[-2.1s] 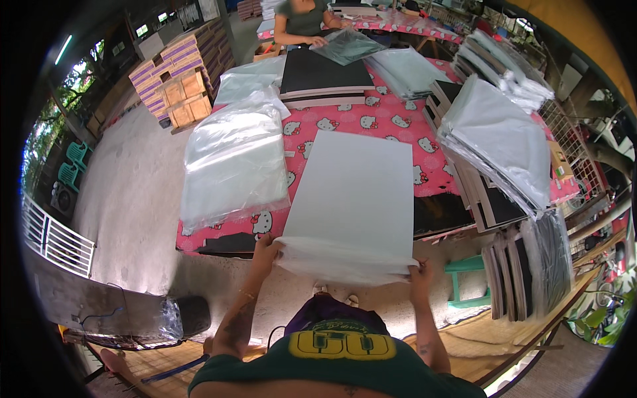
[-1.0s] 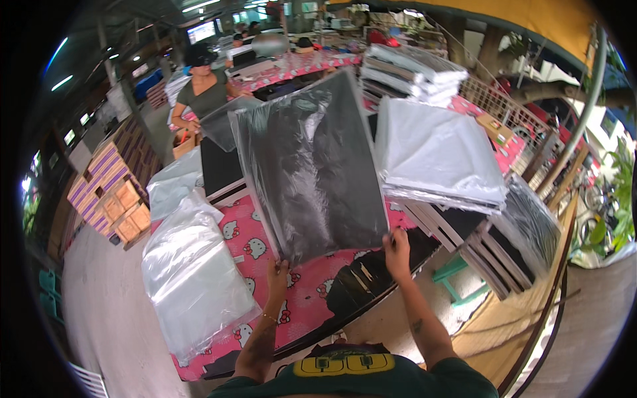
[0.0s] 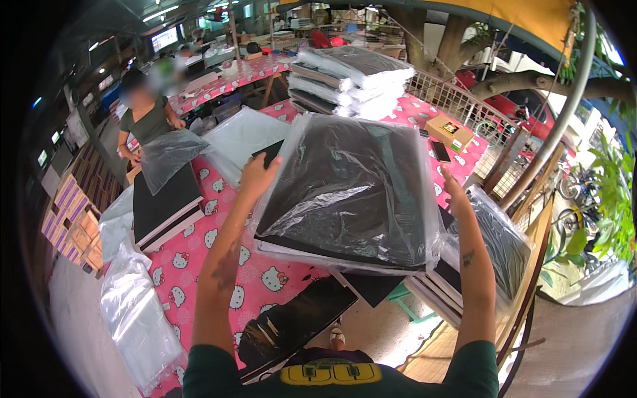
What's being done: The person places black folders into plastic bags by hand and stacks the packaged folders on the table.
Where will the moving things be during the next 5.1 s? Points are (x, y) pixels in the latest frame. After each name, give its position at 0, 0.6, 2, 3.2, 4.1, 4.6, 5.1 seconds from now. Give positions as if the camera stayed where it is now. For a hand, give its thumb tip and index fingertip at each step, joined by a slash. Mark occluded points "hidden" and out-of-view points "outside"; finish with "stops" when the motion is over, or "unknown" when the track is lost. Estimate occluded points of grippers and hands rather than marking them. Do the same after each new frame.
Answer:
black and white folder: (346, 189) (350, 191) (205, 268) (205, 263) (211, 278) (181, 299) (196, 302)
clear plastic bag: (346, 187) (350, 188) (204, 266) (204, 261) (210, 277) (180, 297) (195, 301)
stack of bagged folders: (346, 197) (350, 196) (200, 255) (200, 252) (203, 264) (171, 285) (188, 288)
left hand: (282, 158)/(265, 156) (300, 166)/(300, 171) (146, 303)/(145, 279) (125, 271)/(123, 248) (129, 302)/(125, 273) unknown
right hand: (446, 167)/(446, 177) (416, 157)/(424, 158) (270, 291)/(285, 238) (327, 221)/(303, 184) (306, 270)/(313, 212) (145, 309)/(131, 226) unknown

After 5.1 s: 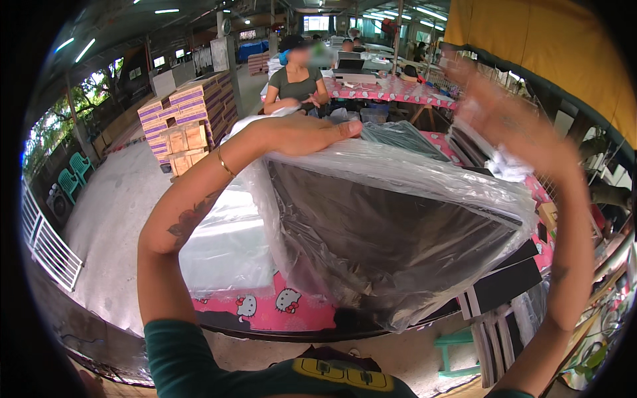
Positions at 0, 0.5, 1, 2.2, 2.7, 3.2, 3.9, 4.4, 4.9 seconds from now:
black and white folder: (383, 244) (375, 243) (377, 234) (565, 324) (547, 326) stops
clear plastic bag: (383, 242) (375, 241) (378, 232) (565, 324) (548, 324) (546, 325) (553, 311) stops
stack of bagged folders: (383, 229) (376, 228) (383, 218) (562, 326) (543, 327) (541, 328) stops
stack of black folders: (513, 240) (513, 240) (513, 240) (513, 240) (513, 240) (513, 240) (513, 240) (487, 225) (460, 258)
left hand: (361, 128)/(353, 135) (179, 130)/(210, 111) (294, 232)/(293, 221) (564, 278)/(552, 284) (549, 289)/(535, 290) (544, 295)/(532, 296) (526, 241)/(523, 228) (457, 229)/(449, 231) (417, 249)/(410, 250)
right hand: (466, 111)/(458, 82) (554, 208)/(548, 187) (452, 270)/(456, 255) (574, 363)/(571, 363) (552, 356)/(547, 359) (553, 353)/(546, 359) (552, 267)/(547, 263) (530, 242)/(529, 249) (496, 281)/(488, 289)

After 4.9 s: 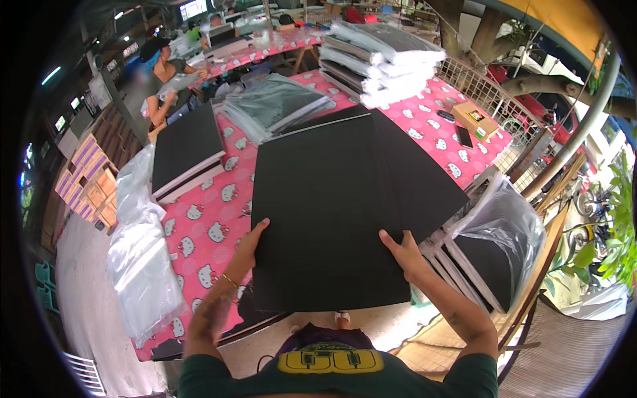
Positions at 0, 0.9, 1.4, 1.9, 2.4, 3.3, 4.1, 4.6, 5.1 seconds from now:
stack of black folders: (326, 214) (209, 250) (146, 201) (127, 213) (92, 229) (170, 247) (225, 259) (207, 266) (207, 266)
black and white folder: hidden hidden hidden hidden hidden (173, 243) (225, 257) (206, 264) (206, 264)
clear plastic bag: hidden hidden hidden hidden hidden hidden (138, 275) (150, 282) (232, 302)
clear plastic bag: hidden hidden hidden hidden hidden hidden hidden (127, 289) (99, 298)
left hand: (267, 225)/(269, 224) (170, 299)/(171, 279) (102, 296)/(103, 295) (106, 334)/(103, 340) (116, 348)/(113, 333) (139, 309)/(154, 302) (130, 287)/(116, 286) (148, 315)/(147, 312) (70, 296)/(73, 293)
right hand: (386, 228)/(391, 233) (272, 274)/(284, 247) (239, 245)/(238, 241) (202, 259)/(194, 261) (164, 254)/(181, 244) (212, 273)/(237, 265) (262, 259)/(277, 249) (161, 309)/(162, 307) (271, 294)/(265, 285)

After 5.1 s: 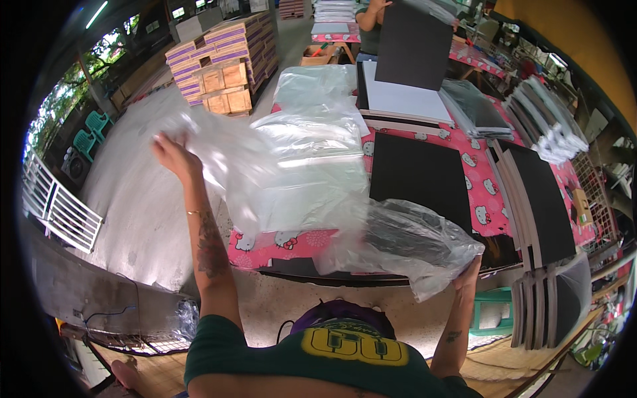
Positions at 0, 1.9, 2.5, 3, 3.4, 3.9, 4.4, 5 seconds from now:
black and white folder: (418, 187) (418, 187) (418, 187) (418, 187) (418, 187) (418, 187) (420, 210) (462, 248)
clear plastic bag: (408, 244) (456, 295) (443, 295) (474, 301) (446, 297) (425, 285) (425, 279) (488, 297)
clear plastic bag: (227, 164) (302, 179) stops
left hand: (175, 136)/(183, 135) (435, 289)/(456, 258) (362, 285)/(363, 266) (363, 292)/(372, 279) (349, 276)/(352, 274) (346, 268)/(344, 256) (344, 268)/(340, 257) (345, 270)/(345, 247)
right hand: (475, 248)/(463, 240) (479, 274)/(481, 250) (493, 294)/(486, 283) (527, 249)/(516, 262) (487, 288)/(481, 293) (460, 287)/(466, 274) (456, 278)/(461, 266) (508, 290)/(503, 267)

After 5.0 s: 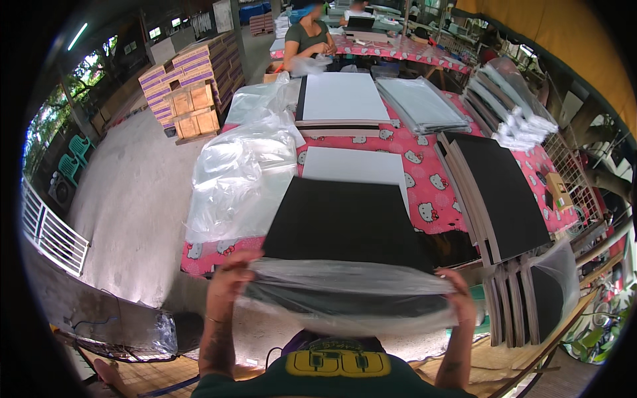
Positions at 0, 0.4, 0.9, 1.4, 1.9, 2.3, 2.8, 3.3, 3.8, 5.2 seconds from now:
black and white folder: (344, 244) (350, 140) (375, 135) (513, 203) (497, 196) stops
clear plastic bag: (346, 294) (354, 119) (376, 132) (512, 205) (497, 198) (492, 195) stops
clear plastic bag: hidden hidden hidden hidden hidden (233, 199) (290, 214) (311, 234) (324, 249) (362, 279)
clear plastic bag: (234, 184) (234, 184) (234, 184) (234, 184) (234, 184) (226, 195) (264, 202) (229, 200) (227, 201) (228, 210)
left hand: (252, 263)/(256, 244) (254, 139)/(258, 128) (314, 185)/(310, 172) (448, 197)/(448, 204) (436, 198)/(436, 202) (238, 205)/(234, 201) (283, 192)/(275, 203) (243, 167)/(242, 169) (303, 199)/(301, 197) (299, 282)/(299, 270)
right hand: (447, 295)/(443, 270) (474, 173)/(465, 161) (419, 220)/(421, 213) (522, 265)/(524, 264) (515, 261)/(521, 258) (453, 244)/(456, 237) (355, 214)/(359, 211) (378, 245)/(371, 244) (381, 241)/(377, 243) (474, 238)/(458, 243)

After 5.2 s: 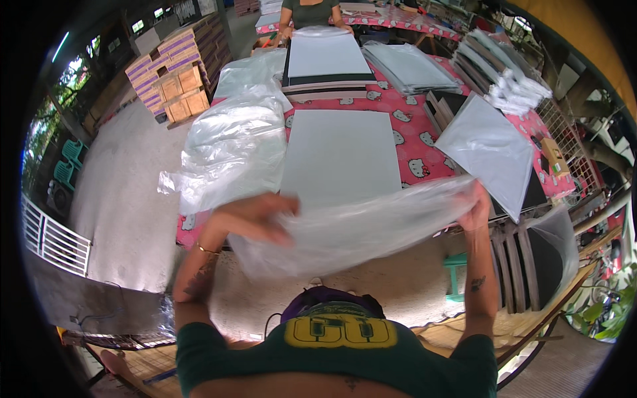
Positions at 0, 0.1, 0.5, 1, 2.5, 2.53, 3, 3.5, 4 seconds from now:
black and white folder: (341, 165) (341, 165) (341, 165) (341, 165) (331, 201) (333, 186) (346, 71) (423, 83) (494, 150)
clear plastic bag: (348, 229) (363, 256) (354, 235) (327, 258) (315, 216) (314, 201) (338, 69) (425, 81) (496, 149)
left hand: (283, 234)/(284, 223) (300, 237)/(299, 228) (282, 206)/(294, 217) (251, 223)/(263, 223) (210, 181)/(217, 164) (203, 163)/(209, 147) (258, 129)/(262, 124) (354, 135)/(353, 132) (442, 137)/(442, 139)
right hand: (465, 187)/(449, 192) (446, 219)/(428, 217) (419, 238)/(411, 232) (418, 256)/(399, 251) (482, 212)/(469, 182) (496, 197)/(484, 163) (421, 138)/(416, 134) (472, 177)/(475, 181) (522, 202)/(522, 204)

